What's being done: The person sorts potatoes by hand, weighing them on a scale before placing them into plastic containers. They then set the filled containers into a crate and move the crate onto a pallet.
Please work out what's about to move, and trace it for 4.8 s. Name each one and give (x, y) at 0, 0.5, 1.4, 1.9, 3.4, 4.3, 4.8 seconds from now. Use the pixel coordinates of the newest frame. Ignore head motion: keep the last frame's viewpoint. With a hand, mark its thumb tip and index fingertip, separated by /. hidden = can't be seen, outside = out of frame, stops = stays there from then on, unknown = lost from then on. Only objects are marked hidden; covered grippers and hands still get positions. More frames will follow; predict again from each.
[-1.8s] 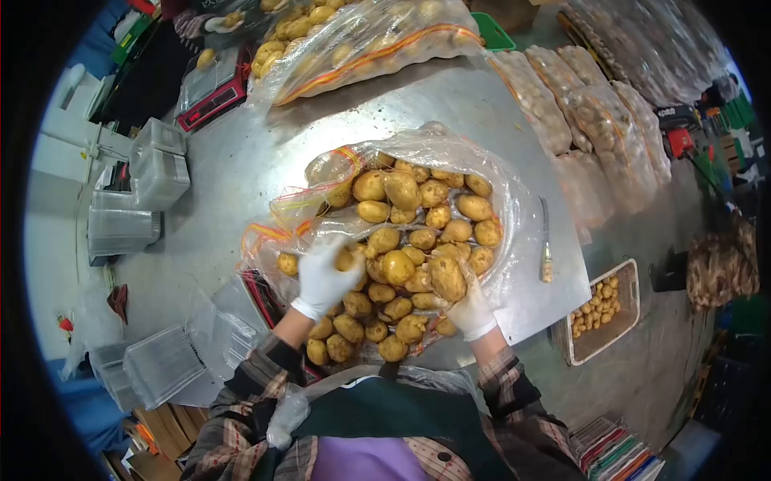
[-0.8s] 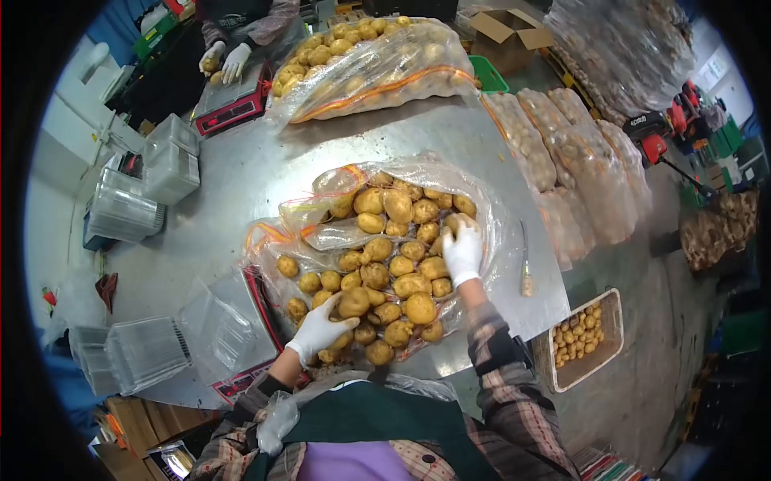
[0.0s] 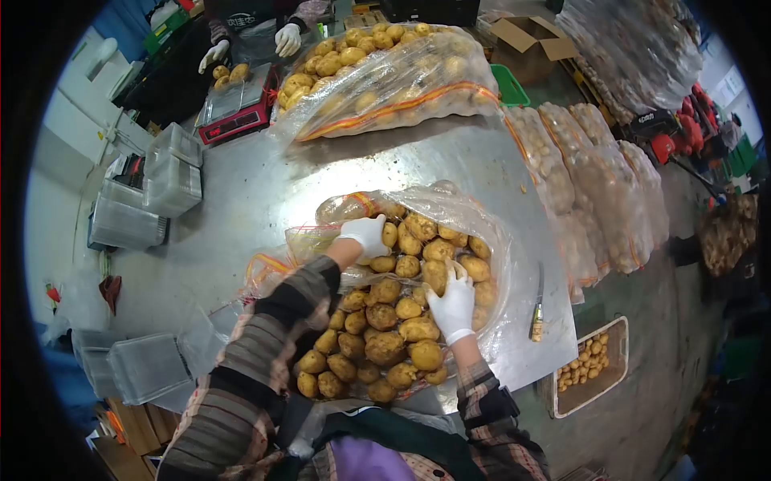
large oval potato: (387, 233) (386, 316) (350, 384) (348, 390) (223, 362) stops
left hand: (387, 253)/(378, 225) (374, 353)/(362, 300) (349, 416)/(328, 376) (345, 419)/(324, 383) (225, 393)/(211, 382) (312, 416)/(303, 391) (314, 306)/(317, 290)
right hand: (428, 287)/(448, 260) (391, 333)/(382, 297) (369, 393)/(365, 373) (360, 402)/(359, 381) (424, 375)/(409, 362) (369, 370)/(384, 350) (376, 246)/(369, 220)

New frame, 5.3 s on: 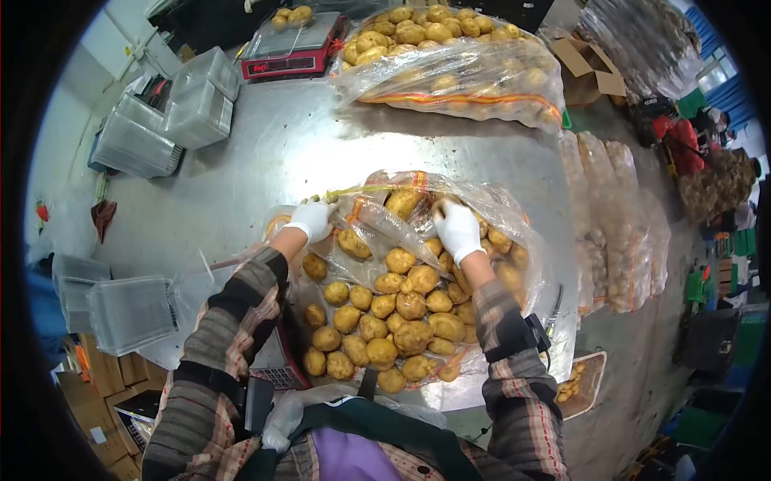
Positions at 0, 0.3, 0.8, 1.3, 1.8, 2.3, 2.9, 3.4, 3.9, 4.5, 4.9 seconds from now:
small yellow potato: hidden hidden hidden hidden hidden hidden hidden (308, 310) (247, 373) (190, 369) (207, 328)
small yellow potato: hidden hidden hidden hidden hidden hidden hidden (352, 334) (316, 385) (284, 357) (245, 335)
smooth yellow potato: hidden hidden (453, 269) (376, 347) (300, 366) (309, 376) (321, 375) (321, 375) hidden hidden hidden
left hand: (331, 215)/(333, 206) (377, 202)/(383, 190) (384, 274)/(389, 252) (363, 381)/(357, 351) (257, 389)/(265, 370) (280, 400)/(285, 380) (294, 381)/(299, 363) (288, 380)/(294, 364) (256, 380)/(239, 363) (176, 360)/(175, 357) (203, 334)/(201, 320)
right hand: (436, 211)/(438, 209) (422, 243)/(424, 243) (476, 268)/(458, 243) (372, 350)/(354, 354) (289, 377)/(274, 376) (306, 386)/(286, 383) (369, 305)/(361, 301) (319, 323)/(303, 314) (272, 364)/(270, 374) (257, 350)/(252, 347) (235, 345)/(217, 324)

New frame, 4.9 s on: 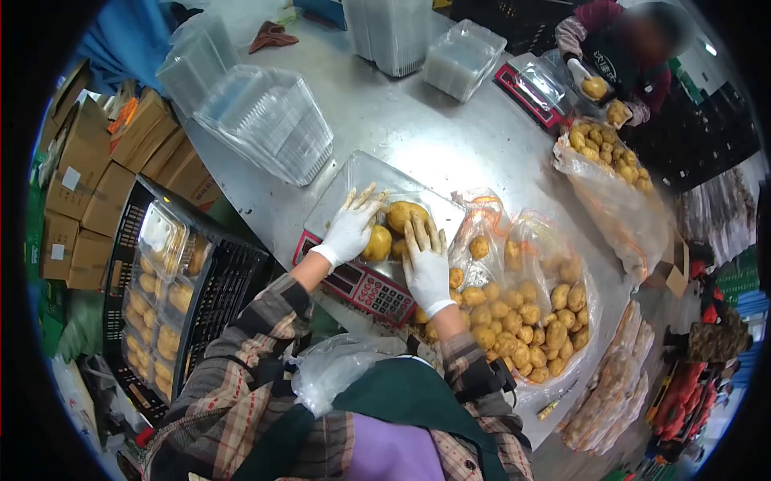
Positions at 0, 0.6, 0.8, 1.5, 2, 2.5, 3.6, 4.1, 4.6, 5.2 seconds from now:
clear plastic clamshell container: (388, 214) (388, 214) (388, 214) (352, 223) (146, 296) (164, 317) stops
large oval potato: (407, 218) (407, 218) (407, 218) (378, 215) (161, 294) hidden hidden hidden hidden hidden
round yellow potato: (376, 243) (376, 243) (376, 243) (328, 235) (136, 296) hidden hidden hidden hidden hidden
small yellow potato: (376, 214) (361, 217) (361, 217) (319, 201) (143, 266) hidden hidden hidden hidden hidden
small yellow potato: (401, 249) (409, 248) (409, 248) (364, 255) (153, 321) hidden hidden hidden hidden hidden
medium oval potato: hidden hidden hidden hidden hidden hidden (558, 334) (563, 351) (509, 336) (448, 329)
large long potato: hidden hidden hidden hidden hidden hidden (569, 269) (569, 269) (569, 269) (551, 260)
left hand: (371, 216)/(384, 204) (280, 236)/(291, 234) (337, 248)/(351, 248) (298, 255)/(296, 246) (114, 297)/(122, 286) (233, 137)/(232, 115) (381, 257)/(379, 255) (502, 313)/(522, 295) (518, 339)/(521, 332) (456, 310)/(460, 314)
right hand: (408, 251)/(412, 223) (436, 175)/(438, 168) (448, 184)/(450, 168) (396, 272)/(402, 261) (377, 286)/(372, 273) (379, 322)/(378, 311) (556, 338)/(571, 332) (575, 355)/(562, 339) (545, 329)/(529, 335) (550, 248)/(549, 255)

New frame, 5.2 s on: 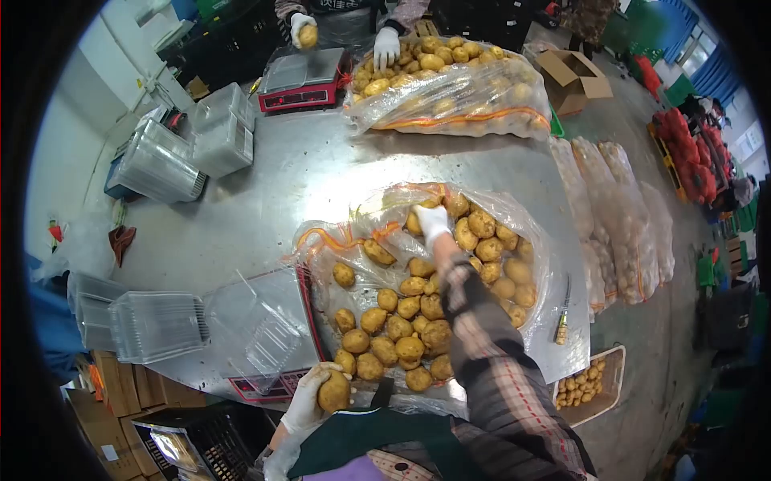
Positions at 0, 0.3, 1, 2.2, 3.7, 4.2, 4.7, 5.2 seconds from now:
medium oval potato: (334, 391) (332, 396) (332, 436) (330, 436) (301, 390) (226, 377) (234, 374) (237, 370)
large long potato: (417, 219) (442, 294) (345, 407) (360, 408) (394, 398) (313, 353) (261, 360) (256, 355)
left hand: (326, 372)/(338, 369) (331, 368)/(338, 371) (356, 412)/(352, 366) (345, 404)/(360, 375) (290, 353)/(305, 362) (230, 366)/(217, 350) (218, 384)/(208, 368) (256, 377)/(230, 352)
right hand: (411, 205)/(423, 206) (451, 311)/(445, 278) (394, 401)/(373, 372) (398, 410)/(382, 388) (427, 390)/(392, 390) (330, 348)/(316, 348) (290, 353)/(292, 344) (257, 378)/(258, 335)

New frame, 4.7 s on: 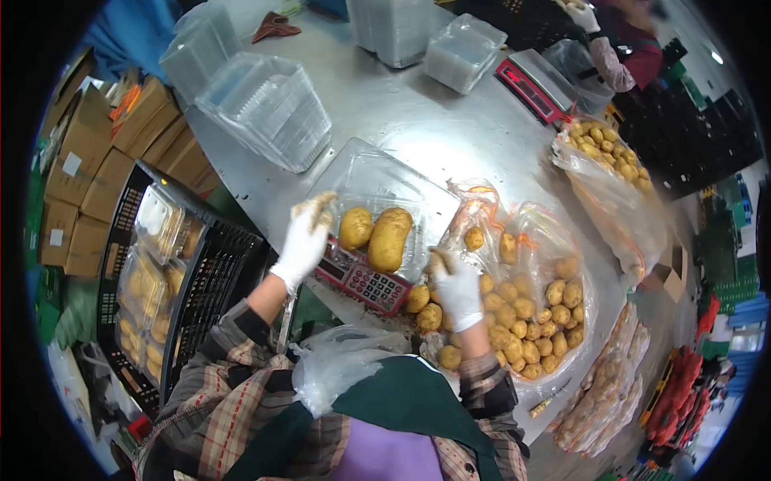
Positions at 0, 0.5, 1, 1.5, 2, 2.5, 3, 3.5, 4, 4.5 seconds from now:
clear plastic clamshell container: (376, 216) (376, 216) (376, 216) (376, 216) (376, 216) (380, 212) (396, 220) (396, 225) (360, 217) (155, 256)
medium oval potato: (355, 227) (356, 226) (350, 218) (362, 234) (361, 236) (361, 236) (361, 237) (361, 238) (310, 226) (126, 265)
large long potato: (389, 239) (389, 231) (384, 217) (387, 217) (391, 223) (391, 223) (379, 221) (365, 219) (351, 216) (151, 280)
left hand: (327, 220)/(330, 198) (361, 247)/(365, 207) (356, 230)/(346, 205) (371, 268)/(354, 223) (334, 250)/(332, 236) (336, 250)/(339, 241) (333, 245)/(344, 249) (347, 259)/(346, 253) (291, 252)/(285, 238) (109, 286)/(121, 264)
right hand: (431, 260)/(431, 253) (369, 250)/(409, 219) (392, 243)/(409, 207) (386, 226)/(401, 199) (418, 183)/(428, 164) (461, 174)/(479, 164) (436, 242)/(438, 231) (437, 250)/(435, 246) (392, 257)/(395, 246) (228, 318)/(213, 278)

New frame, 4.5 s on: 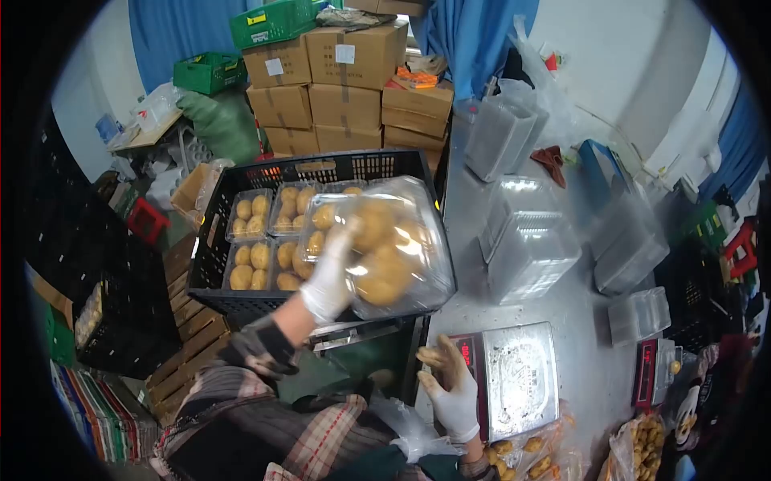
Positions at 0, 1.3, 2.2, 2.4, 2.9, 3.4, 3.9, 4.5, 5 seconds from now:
clear plastic clamshell container: hidden (524, 238) (555, 292) (520, 366) stops
medium oval potato: hidden hidden hidden hidden hidden outside outside (523, 459) (505, 476)
left hand: (352, 223)/(374, 222) (541, 237)/(540, 235) (579, 325)/(581, 323) (499, 388)/(507, 389) outside outside outside (539, 455)/(539, 454) outside/(516, 478)
right hand: (423, 372)/(443, 339) outside outside outside outside outside outside outside outside

